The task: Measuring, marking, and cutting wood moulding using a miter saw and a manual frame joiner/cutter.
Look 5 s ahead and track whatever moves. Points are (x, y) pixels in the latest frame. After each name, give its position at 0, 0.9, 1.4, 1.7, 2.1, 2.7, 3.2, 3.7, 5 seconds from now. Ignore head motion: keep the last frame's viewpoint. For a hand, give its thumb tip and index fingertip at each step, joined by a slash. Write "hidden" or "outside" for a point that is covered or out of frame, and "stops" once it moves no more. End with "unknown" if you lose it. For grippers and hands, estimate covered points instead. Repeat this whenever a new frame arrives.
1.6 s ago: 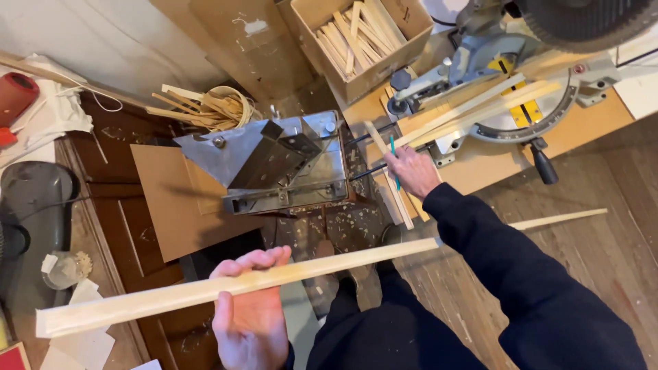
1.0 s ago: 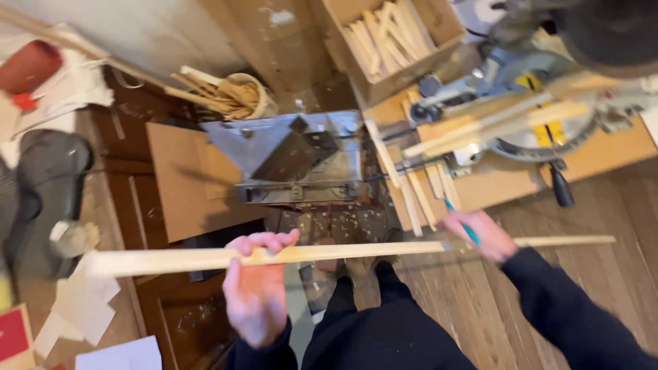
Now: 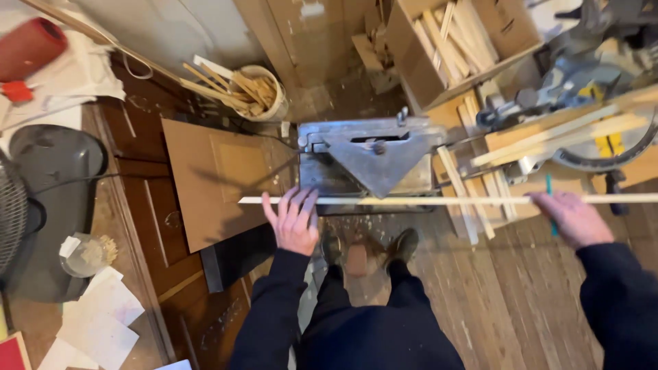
teal pencil: (551, 203) (534, 181) hidden hidden hidden (421, 221) (421, 226) (423, 193) (539, 200)
long wood moulding strip: (452, 200) (478, 180) (499, 173) (493, 179) (483, 177) (464, 178) (466, 179) (475, 173) (591, 176)
left hand: (312, 209)/(313, 192) (334, 203)/(338, 192) (323, 206)/(337, 188) (320, 207)/(336, 188) (328, 202)/(340, 187) (324, 200)/(334, 183) (325, 197)/(333, 184) (328, 200)/(335, 189) (331, 195)/(332, 186)
right hand: (543, 212)/(531, 199) (512, 191)/(510, 175) (442, 213)/(443, 207) (439, 212)/(441, 206) (430, 209)/(432, 201) (422, 208)/(416, 197) (424, 209)/(419, 195) (408, 204)/(409, 193) (523, 192)/(523, 184)

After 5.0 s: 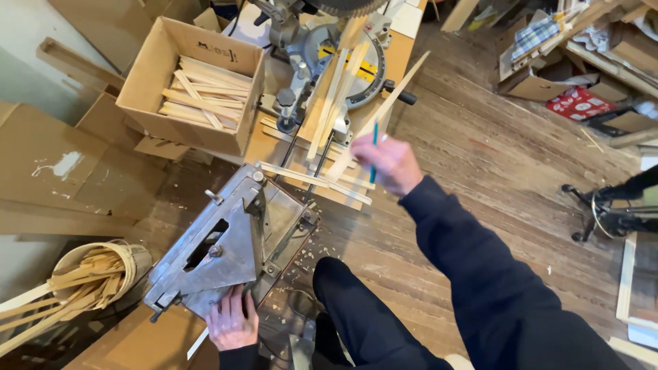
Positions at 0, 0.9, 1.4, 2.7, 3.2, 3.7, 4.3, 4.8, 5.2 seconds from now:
teal pencil: (374, 153) (420, 127) (319, 191) (326, 196) (322, 195) (321, 191) (318, 198) hidden hidden
short mitred wood piece: (198, 342) (218, 326) stops
right hand: (361, 157)/(354, 153) (393, 131)/(404, 118) (309, 184)/(308, 187) (313, 189)/(314, 188) (309, 190)/(313, 190) (308, 186)/(313, 189) (300, 198)/(301, 190) (335, 175)/(326, 175) (325, 179)/(311, 182)

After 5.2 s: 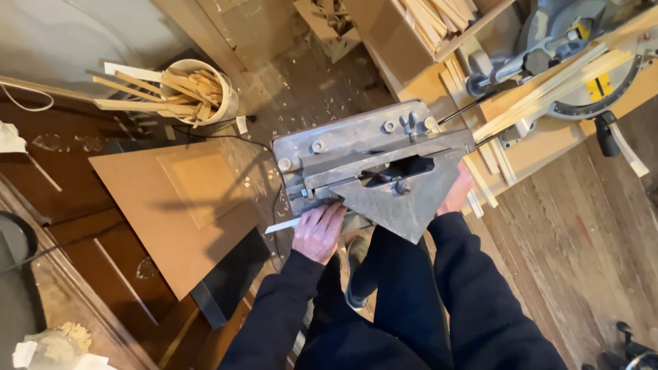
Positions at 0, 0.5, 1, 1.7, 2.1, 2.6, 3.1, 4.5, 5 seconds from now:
short mitred wood piece: (299, 221) (298, 221) (297, 222) (297, 220) (296, 221) (298, 217) (297, 218) (299, 221) (316, 241)
left hand: (335, 224)/(342, 205) (334, 221)/(341, 204) (334, 221)/(341, 203) (334, 221)/(340, 204) (334, 220)/(340, 203) (337, 217)/(339, 207) (336, 217)/(337, 211) (342, 218)/(340, 211) (334, 245)/(340, 234)
right hand: (462, 163)/(444, 155) (464, 165)/(444, 155) (465, 170)/(452, 158) (444, 159)/(442, 161) (434, 163)/(439, 156) (443, 162)/(442, 166) (443, 157)/(439, 167) (452, 152)/(444, 154) (455, 156)/(444, 159)

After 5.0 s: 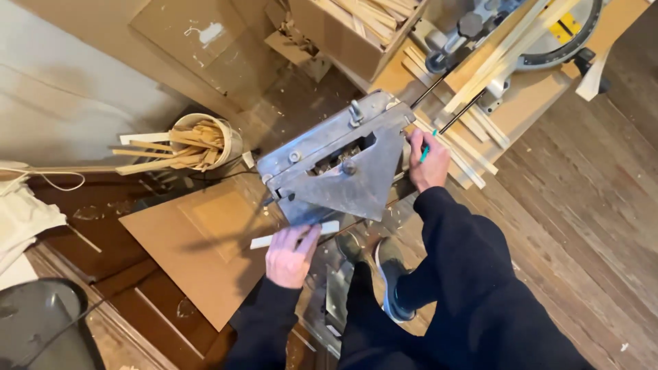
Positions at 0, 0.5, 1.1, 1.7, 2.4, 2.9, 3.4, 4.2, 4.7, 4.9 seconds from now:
teal pencil: (427, 149) (456, 217) (470, 152) (456, 112) (596, 204) (453, 137) (444, 148) (442, 162) (463, 172) (575, 148)
short mitred wood piece: (295, 235) (366, 295) (393, 289) (432, 277) (421, 130) (385, 124) (388, 133) (341, 136) (295, 157) (306, 369)
short mitred wood piece: (458, 161) (458, 161) (458, 161) (454, 95) hidden (474, 164) (476, 199) (418, 189) (430, 161) (633, 121)
left hand: (314, 237)/(316, 224) (374, 291)/(375, 277) (391, 275)/(395, 259) (422, 255)/(434, 230) (435, 181)/(426, 110) (405, 165)/(396, 109) (417, 172)/(405, 98) (356, 159)/(367, 110) (263, 191)/(267, 94) (286, 365)/(315, 339)
right hand: (416, 129)/(411, 134) (429, 211)/(428, 193) (448, 148)/(445, 144) (435, 122)/(445, 114) (463, 236)/(488, 220) (393, 173)/(398, 134) (383, 172)/(386, 121) (367, 177)/(378, 145) (389, 181)/(408, 139) (493, 158)/(527, 106)

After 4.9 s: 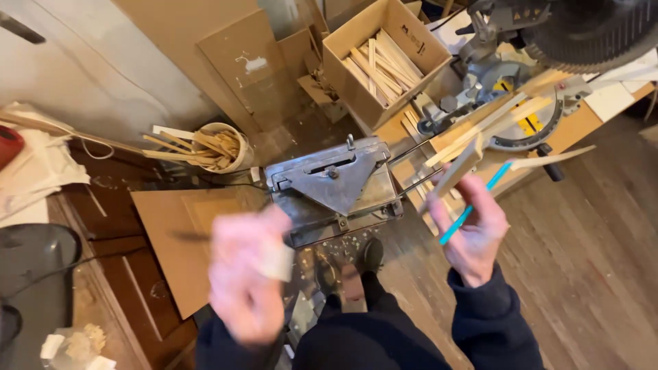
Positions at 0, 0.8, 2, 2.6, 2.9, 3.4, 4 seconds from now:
teal pencil: (475, 202) hidden (414, 187) stops
short mitred wood piece: (272, 259) (282, 225) stops
left hand: (262, 258)/(282, 241) (316, 225)/(317, 210) (318, 228)/(317, 221) stops
right hand: (427, 199)/(450, 170) (414, 190)/(416, 184) (406, 186)/(412, 171) (404, 190)/(409, 174) (402, 189)/(408, 173) (397, 183)/(407, 175) (402, 183)/(410, 178)

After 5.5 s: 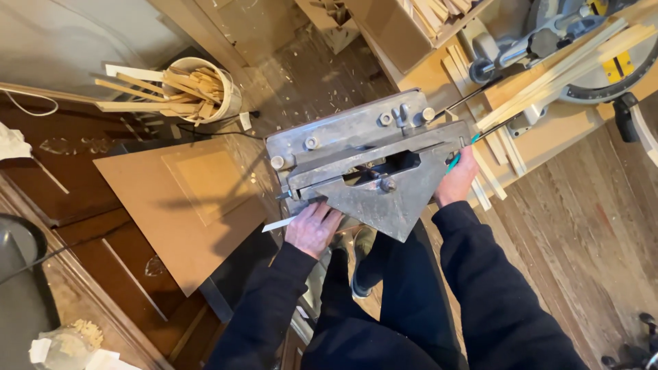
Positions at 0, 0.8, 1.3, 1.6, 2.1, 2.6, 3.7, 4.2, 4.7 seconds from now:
teal pencil: (461, 154) (460, 156) (461, 158) (460, 161) (491, 172) (627, 239) (633, 302) (599, 299) (624, 261)
short mitred wood piece: (293, 219) (293, 218) (295, 220) (293, 226) (330, 251) (591, 268) (548, 227) (493, 246) (444, 162)
short mitred wood piece: hidden hidden hidden hidden (492, 153) (582, 204) (563, 237) (572, 282) (597, 251)
left hand: (338, 219)/(339, 212) (337, 219)/(338, 213) (336, 221)/(342, 207) (339, 223)/(343, 206) (325, 255)/(326, 243) (568, 317)/(611, 246) (550, 277)/(562, 235) (496, 228)/(492, 223) (480, 164)/(460, 167)
right hand: (432, 151)/(448, 142) (434, 152)/(449, 145) (440, 155)/(451, 140) (440, 153)/(454, 142) (487, 161)/(479, 148) (553, 229)/(581, 181) (559, 299)/(582, 250) (566, 289)/(567, 275) (597, 260)/(592, 246)

